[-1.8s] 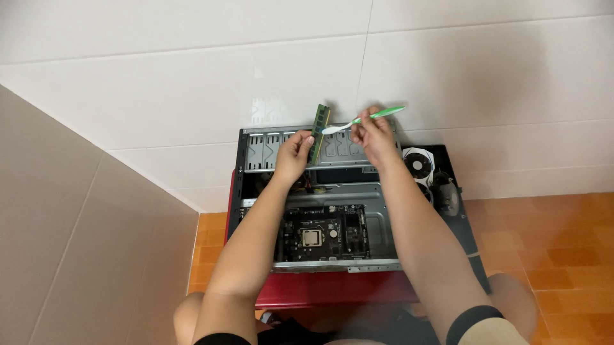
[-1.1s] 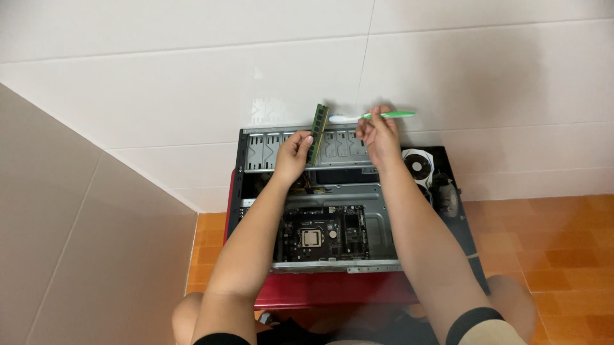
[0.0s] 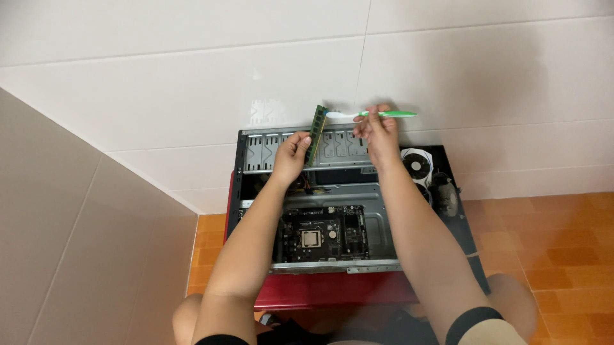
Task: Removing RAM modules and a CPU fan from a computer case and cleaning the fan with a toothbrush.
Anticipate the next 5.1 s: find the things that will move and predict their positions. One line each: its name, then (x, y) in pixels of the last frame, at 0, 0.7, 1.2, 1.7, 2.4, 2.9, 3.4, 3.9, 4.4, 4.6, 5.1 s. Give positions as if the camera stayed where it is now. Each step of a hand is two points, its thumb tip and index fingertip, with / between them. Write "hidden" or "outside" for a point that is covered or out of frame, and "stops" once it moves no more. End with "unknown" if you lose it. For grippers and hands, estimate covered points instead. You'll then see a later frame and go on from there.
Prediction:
green and white toothbrush: (371, 114) (359, 121) (356, 122) (348, 129) (353, 127) (343, 134) (343, 131) (342, 131) (350, 124) (343, 135) (337, 139)
right hand: (374, 105)/(370, 111) (358, 111)/(357, 118) (355, 112)/(355, 118) (341, 124)/(344, 130) (347, 118)/(349, 124) (335, 130)/(338, 137) (337, 126)/(339, 131) (335, 128)/(336, 133) (347, 117)/(347, 123) (337, 128)/(340, 135) (330, 134)/(335, 141)

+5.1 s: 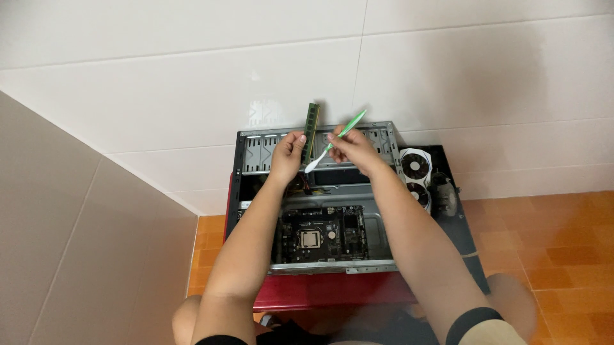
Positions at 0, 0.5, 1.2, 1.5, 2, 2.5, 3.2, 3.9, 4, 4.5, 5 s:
green and white toothbrush: (336, 140) (343, 129) (350, 127) (359, 119) (354, 124) (366, 115) (360, 121) (373, 114) (365, 116) (351, 128) (347, 128)
right hand: (329, 135)/(334, 142) (337, 123)/(338, 129) (344, 120)/(347, 126) (360, 109)/(359, 116) (351, 115)/(351, 121) (369, 106)/(366, 113) (363, 109)/(363, 118) (380, 102)/(376, 111) (371, 105)/(368, 114) (349, 117)/(351, 124) (346, 119)/(347, 125)

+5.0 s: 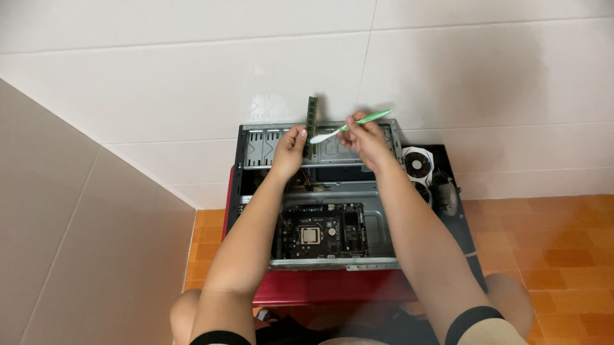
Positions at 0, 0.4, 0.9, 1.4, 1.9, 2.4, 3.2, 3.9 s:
green RAM module: (311, 127) (298, 119) (307, 126) (321, 129) stops
green and white toothbrush: (351, 126) (356, 121) (363, 119) (376, 114) (363, 119) (360, 121) (378, 111) (378, 111)
left hand: (301, 132)/(311, 131) (284, 119)/(305, 118) (299, 120)/(316, 135) (317, 143)/(323, 131) (315, 137)/(317, 131) (318, 136)/(321, 135) (310, 132)/(315, 127) (314, 133)/(317, 129)
right hand: (350, 116)/(351, 122) (358, 112)/(358, 119) (366, 108)/(366, 115) (381, 102)/(381, 110) (365, 108)/(366, 116) (362, 110)/(363, 115) (381, 102)/(380, 108) (380, 101)/(380, 109)

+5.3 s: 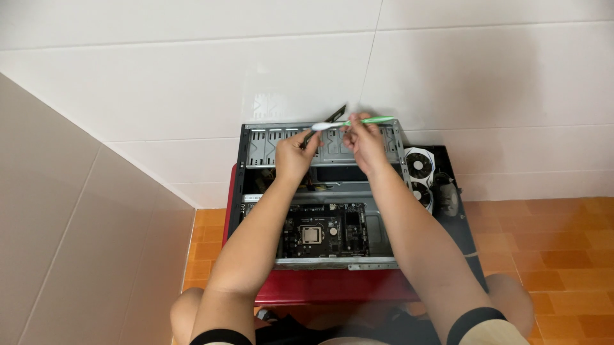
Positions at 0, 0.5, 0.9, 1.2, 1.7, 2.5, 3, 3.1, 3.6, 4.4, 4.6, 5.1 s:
green and white toothbrush: (353, 123) (364, 119) (354, 124) (350, 127) (348, 125) (377, 115) (367, 117) (370, 116) (382, 113) (375, 115) (385, 113) (372, 117)
left hand: (316, 135)/(319, 133) (315, 133)/(319, 127) (316, 137)/(317, 135) (316, 139)/(318, 127) (315, 137)/(317, 133) (308, 129)/(310, 123) (309, 128)/(310, 124) (307, 128)/(310, 125) (306, 126)/(309, 126) (309, 130)/(311, 126) (310, 131)/(312, 124) (318, 136)/(318, 127)
right hand: (354, 114)/(354, 119) (366, 111)/(366, 117) (355, 114)/(357, 122) (351, 117)/(354, 124) (346, 117)/(349, 123) (380, 104)/(380, 113) (371, 106)/(370, 115) (372, 106)/(371, 114) (384, 102)/(383, 110) (375, 104)/(376, 113) (387, 102)/(389, 111) (372, 107)/(376, 115)

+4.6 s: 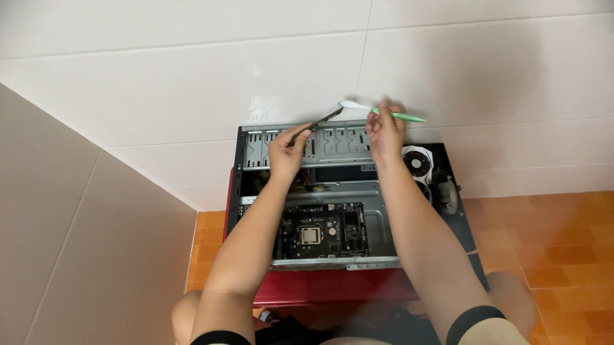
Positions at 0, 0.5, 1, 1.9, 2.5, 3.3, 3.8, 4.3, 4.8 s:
green RAM module: (318, 123) (321, 126) (317, 124) (316, 122) (316, 124) (302, 117) (306, 120) (309, 122) (313, 124)
green and white toothbrush: (383, 112) (370, 116) (387, 112) (385, 114) (370, 114) (384, 112) (379, 111) (373, 111) (372, 113)
left hand: (309, 131)/(310, 124) (316, 136)/(316, 127) (308, 132)/(308, 124) (305, 128)/(308, 123) (304, 123)/(309, 128) (286, 119)/(293, 124) (291, 120)/(298, 124) (294, 121)/(300, 124) (300, 124)/(305, 126)
right hand: (384, 101)/(387, 109) (370, 106)/(374, 113) (393, 102)/(392, 111) (390, 104)/(391, 114) (374, 103)/(373, 111) (394, 100)/(385, 107) (387, 99)/(379, 107) (381, 100)/(374, 107) (375, 101)/(370, 110)

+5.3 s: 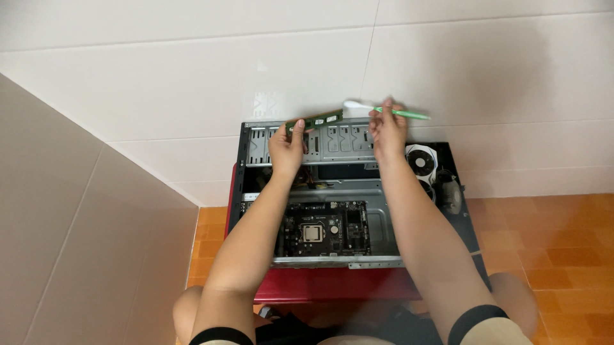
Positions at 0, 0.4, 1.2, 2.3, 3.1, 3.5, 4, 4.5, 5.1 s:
green and white toothbrush: (387, 110) (381, 110) (379, 111) (366, 114) (372, 112) (371, 112) (357, 118) (358, 116) (364, 112)
left hand: (301, 121)/(306, 123) (305, 123)/(309, 122) (302, 122)/(307, 122) (292, 119)/(301, 123) stops
right hand: (392, 98)/(389, 106) (385, 98)/(381, 105) (383, 100)/(381, 107) (369, 103)/(368, 110) (376, 102)/(372, 110) (376, 103)/(371, 109) (357, 109)/(355, 114) (358, 108)/(354, 113) (364, 106)/(356, 107)

